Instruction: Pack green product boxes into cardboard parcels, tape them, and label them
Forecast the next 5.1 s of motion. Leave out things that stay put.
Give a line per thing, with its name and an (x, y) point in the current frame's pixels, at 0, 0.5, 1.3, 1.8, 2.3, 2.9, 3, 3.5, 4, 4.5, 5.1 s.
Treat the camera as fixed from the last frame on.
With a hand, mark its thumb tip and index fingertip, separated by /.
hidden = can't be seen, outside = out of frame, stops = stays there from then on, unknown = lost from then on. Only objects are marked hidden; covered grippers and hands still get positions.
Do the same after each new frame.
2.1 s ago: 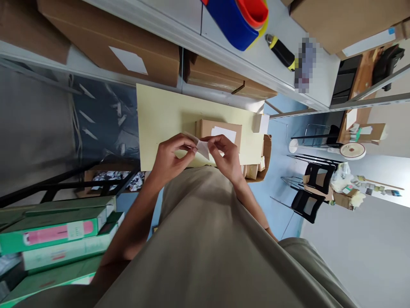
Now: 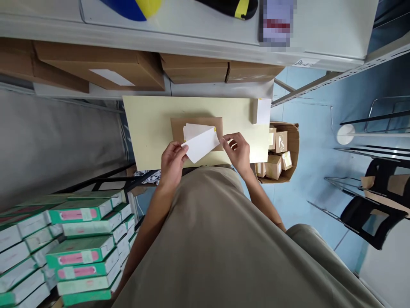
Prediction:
white adhesive label: (201, 145) (194, 155) (193, 143) (199, 136) (200, 136) (200, 136) (200, 135) (200, 135) (197, 134) (202, 134) (196, 134)
left hand: (188, 146)/(182, 145) (187, 151)/(182, 152) (178, 137)/(174, 139) (184, 129)/(183, 130) (184, 130)/(184, 129) (184, 129)/(184, 130) (184, 129)/(184, 130) (184, 129)/(184, 129) (184, 129)/(183, 130) (184, 130)/(182, 128) (187, 132)/(181, 124)
right hand: (221, 140)/(221, 141) (210, 161)/(209, 163) (209, 144)/(211, 147) (210, 132)/(215, 138) (209, 132)/(214, 138) (209, 132)/(214, 138) (209, 132)/(214, 138) (212, 134)/(213, 137) (203, 140)/(204, 127) (179, 155)/(182, 133) (188, 144)/(198, 124)

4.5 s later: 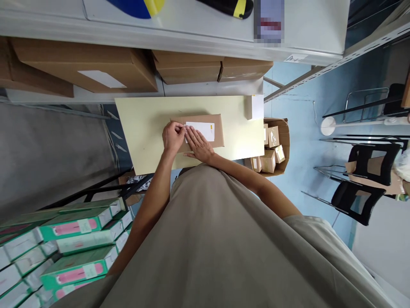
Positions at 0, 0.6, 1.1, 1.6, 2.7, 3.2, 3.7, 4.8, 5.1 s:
taped brown cardboard parcel: (198, 132) (198, 132) (199, 132) (198, 129) (216, 139) (264, 155) (273, 157) (278, 140) (278, 140)
left hand: (184, 128)/(182, 126) (187, 130)/(181, 122) (180, 131)/(178, 126) (180, 147)/(173, 141) (203, 143)/(197, 138) (272, 153)/(268, 146) (287, 152)/(285, 146) (238, 158)/(240, 148) (185, 188)/(182, 176)
right hand: (181, 153)/(182, 131) (189, 141)/(197, 121) (212, 147)/(220, 128) (213, 144)/(216, 136) (239, 148)/(235, 148) (290, 164)/(284, 164) unknown

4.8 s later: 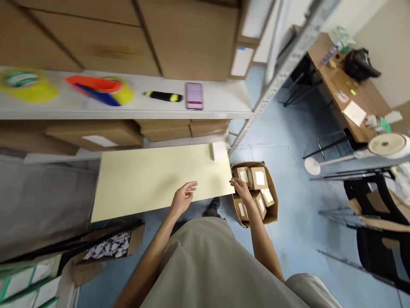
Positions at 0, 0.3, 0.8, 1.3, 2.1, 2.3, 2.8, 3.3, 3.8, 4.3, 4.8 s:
green and pink product box: outside outside outside outside outside (15, 251) (107, 191) (140, 166) (127, 165) (137, 166) (141, 168)
left hand: (192, 194)/(196, 184) (123, 232)/(127, 217) outside outside outside (6, 292)/(15, 282) (99, 218)/(109, 206) (130, 188)/(129, 179) (126, 186)/(122, 180) (120, 188)/(125, 180) (136, 191)/(124, 183)

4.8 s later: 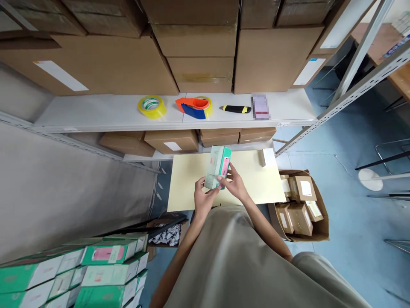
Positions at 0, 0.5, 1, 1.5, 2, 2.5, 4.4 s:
green and pink product box: (218, 167) (220, 171) (217, 168) (215, 169) (219, 174) (220, 174) (217, 176)
left hand: (220, 186)/(207, 178) (215, 192)/(213, 185) (219, 189)/(206, 181) (215, 188)/(201, 180) (212, 190)/(210, 185) (223, 196)/(210, 185) unknown
right hand: (217, 177)/(226, 160) (222, 177)/(220, 164) (219, 172)/(228, 154) (220, 172)/(228, 156) (223, 174)/(222, 160) (230, 173)/(223, 166) (225, 186)/(219, 175)

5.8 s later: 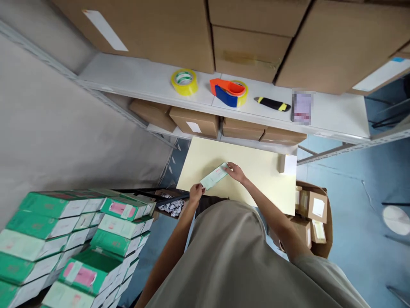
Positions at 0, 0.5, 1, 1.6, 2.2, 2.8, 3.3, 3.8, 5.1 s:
green and pink product box: (214, 176) (196, 159) (200, 154) stops
left hand: (203, 181)/(202, 184) (194, 167)/(192, 166) (177, 200)/(177, 196) (105, 258)/(107, 253) outside outside outside outside outside
right hand: (224, 168)/(224, 164) (189, 153)/(194, 146) (177, 183)/(180, 176) (130, 251)/(138, 234) outside outside outside outside outside

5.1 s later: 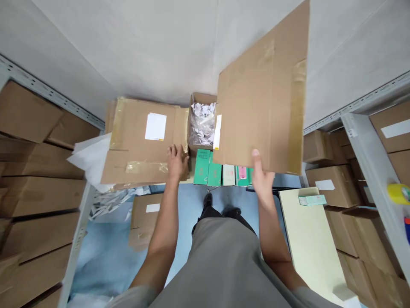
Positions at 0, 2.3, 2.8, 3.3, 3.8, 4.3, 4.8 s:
foldable brown cardboard carton: (263, 103) outside (364, 255) (355, 255) (348, 257) (350, 254) (356, 255)
left hand: (190, 151)/(184, 148) (379, 220)/(368, 209) (355, 229)/(352, 220) (351, 240)/(344, 229) (338, 235)/(333, 229) (341, 238)/(340, 230) (348, 257)/(344, 244)
right hand: (254, 151)/(258, 142) outside (366, 282)/(359, 288) (379, 294)/(356, 275) (373, 293)/(362, 285) (362, 276)/(357, 274) (369, 276)/(353, 273)

